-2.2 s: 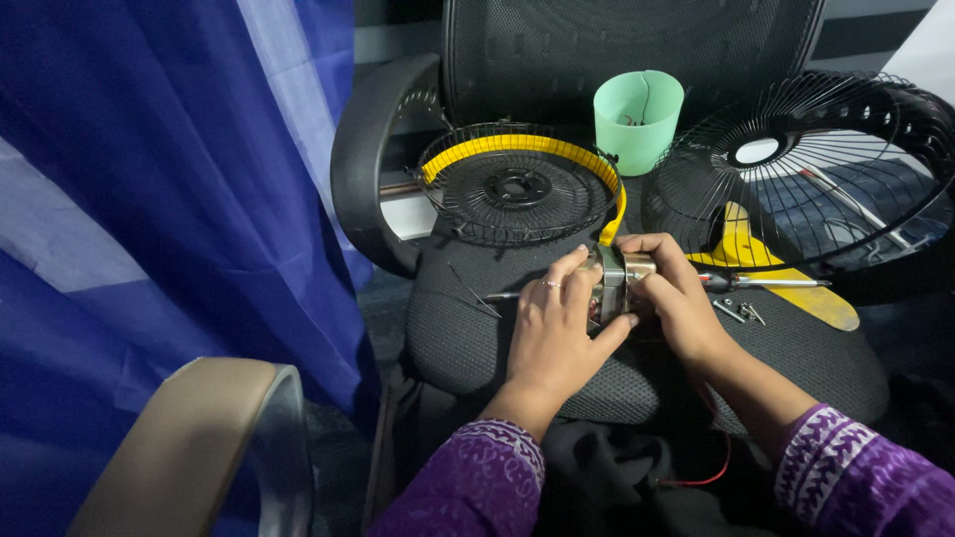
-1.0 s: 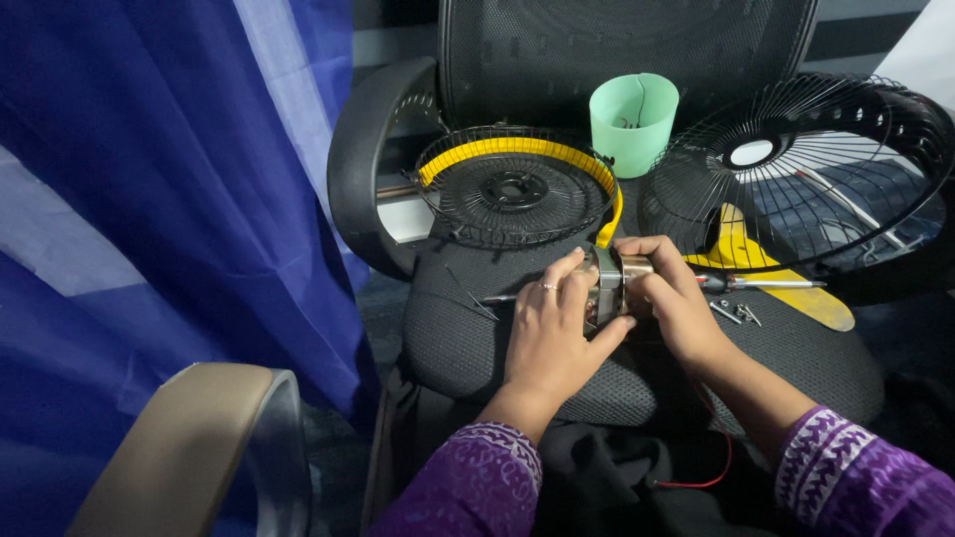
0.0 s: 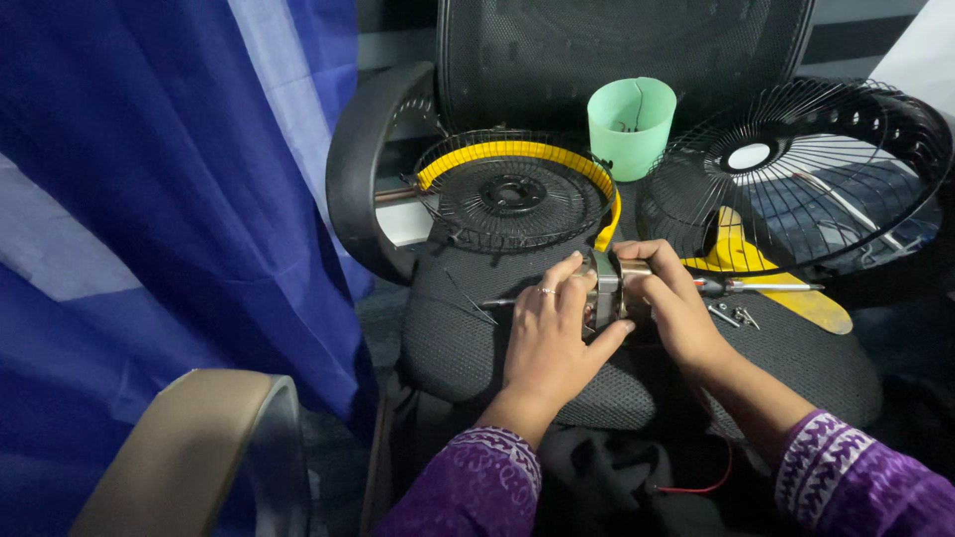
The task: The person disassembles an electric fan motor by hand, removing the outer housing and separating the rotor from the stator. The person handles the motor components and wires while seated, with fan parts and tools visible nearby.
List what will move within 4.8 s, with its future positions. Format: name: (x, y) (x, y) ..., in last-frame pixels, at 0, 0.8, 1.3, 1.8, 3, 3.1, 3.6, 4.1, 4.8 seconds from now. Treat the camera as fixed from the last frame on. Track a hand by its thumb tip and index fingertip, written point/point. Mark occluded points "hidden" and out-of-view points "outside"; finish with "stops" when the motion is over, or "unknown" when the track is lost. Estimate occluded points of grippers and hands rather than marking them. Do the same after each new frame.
left hand: (625, 328)/(588, 280) (623, 326)/(587, 278) (624, 326)/(588, 277) (623, 324)/(586, 277) (622, 327)/(582, 282) (622, 327)/(582, 284) (625, 326)/(584, 277) (619, 318)/(583, 271) (615, 312)/(578, 269)
right hand: (640, 281)/(624, 256) (640, 278)/(623, 257) (634, 272)/(619, 254) (638, 280)/(603, 259) (638, 286)/(608, 259) (644, 286)/(607, 256) (642, 277)/(608, 255) (635, 283)/(609, 252) (629, 272)/(634, 255)

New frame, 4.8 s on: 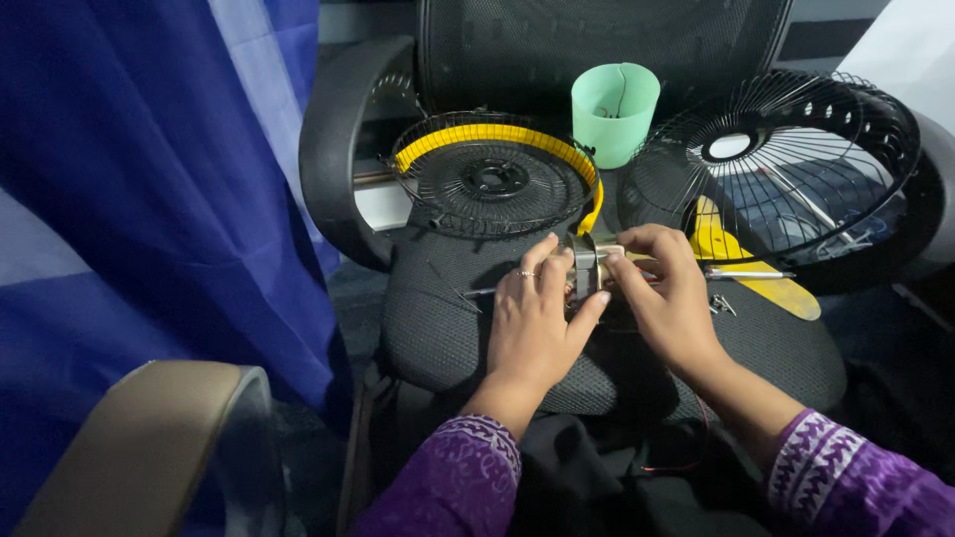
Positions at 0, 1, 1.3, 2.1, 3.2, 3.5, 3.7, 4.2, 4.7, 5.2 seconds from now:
long silver screw: hidden hidden hidden (653, 267) hidden hidden (598, 264) (590, 268) (674, 273) (709, 294)
left hand: (603, 298)/(565, 255) (603, 296)/(562, 248) (604, 295)/(562, 248) (606, 299)/(558, 244) (539, 243)/(540, 239) (554, 234)/(552, 247) (579, 241)/(566, 253) (586, 243)/(566, 257) (615, 277)/(558, 234) (613, 279)/(561, 236)
right hand: (617, 258)/(622, 241) (697, 294)/(708, 280) (689, 307)/(697, 294) (655, 275)/(663, 268) (596, 281)/(599, 260) (601, 278)/(610, 250) (600, 277)/(604, 256) (603, 280)/(600, 270) (685, 286)/(691, 283) (715, 308)/(729, 308)

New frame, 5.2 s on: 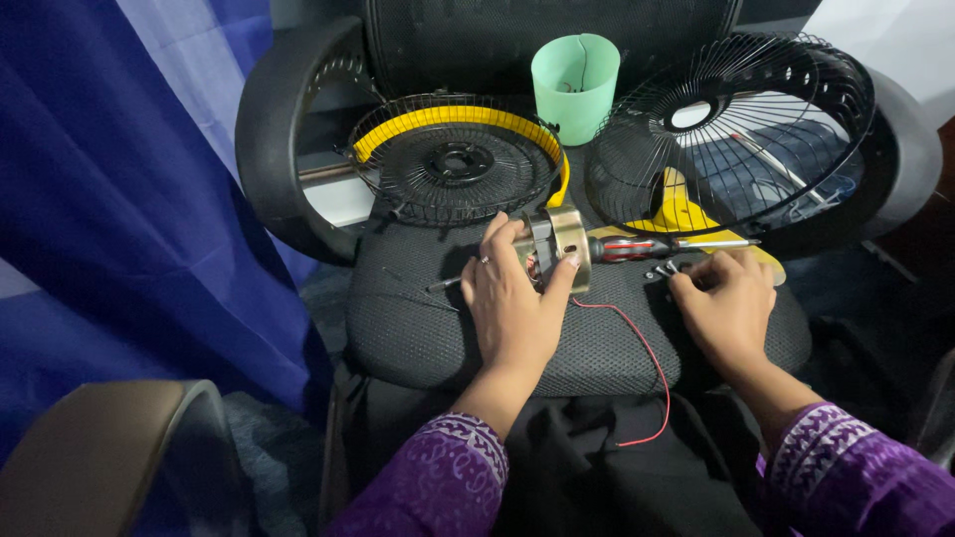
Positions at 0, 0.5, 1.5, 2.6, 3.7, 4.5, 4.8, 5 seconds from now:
metal fan motor with wires: (546, 252) (548, 257) (549, 250) (555, 259) (555, 270) stops
left hand: (572, 262)/(517, 222) (574, 264)/(519, 227) (551, 286)/(522, 212) (579, 275)/(560, 212) (537, 254)/(558, 224) stops
right hand: (678, 283)/(691, 282) (682, 280)/(693, 273) (578, 289)/(587, 243) (586, 241)/(563, 218) (579, 249)/(560, 228) (585, 246)/(563, 227) (586, 255)/(562, 226) (581, 247)/(562, 226)

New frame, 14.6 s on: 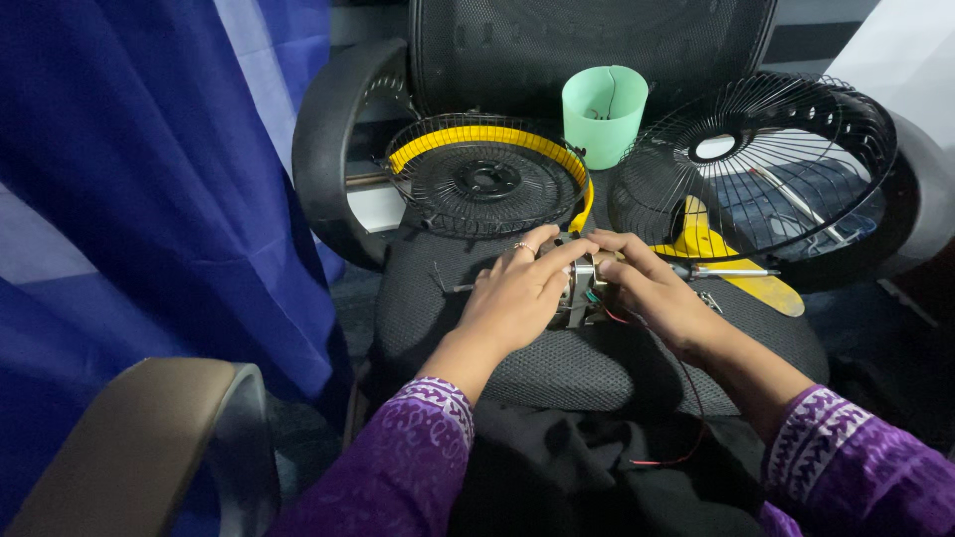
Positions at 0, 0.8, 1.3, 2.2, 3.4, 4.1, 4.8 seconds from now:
long silver screw: hidden hidden hidden hidden (683, 297) (607, 269) (598, 269)
left hand: (562, 272)/(586, 242) (561, 271)/(586, 242) (561, 272)/(586, 242) (559, 271)/(584, 241) (567, 260)/(569, 229) (576, 276)/(563, 254) (565, 265)/(559, 253)
right hand: (607, 266)/(587, 242) (612, 278)/(584, 236) (610, 273)/(587, 241) (612, 264)/(615, 259) (691, 295)/(696, 288) (612, 280)/(614, 257) (608, 279)/(603, 268)

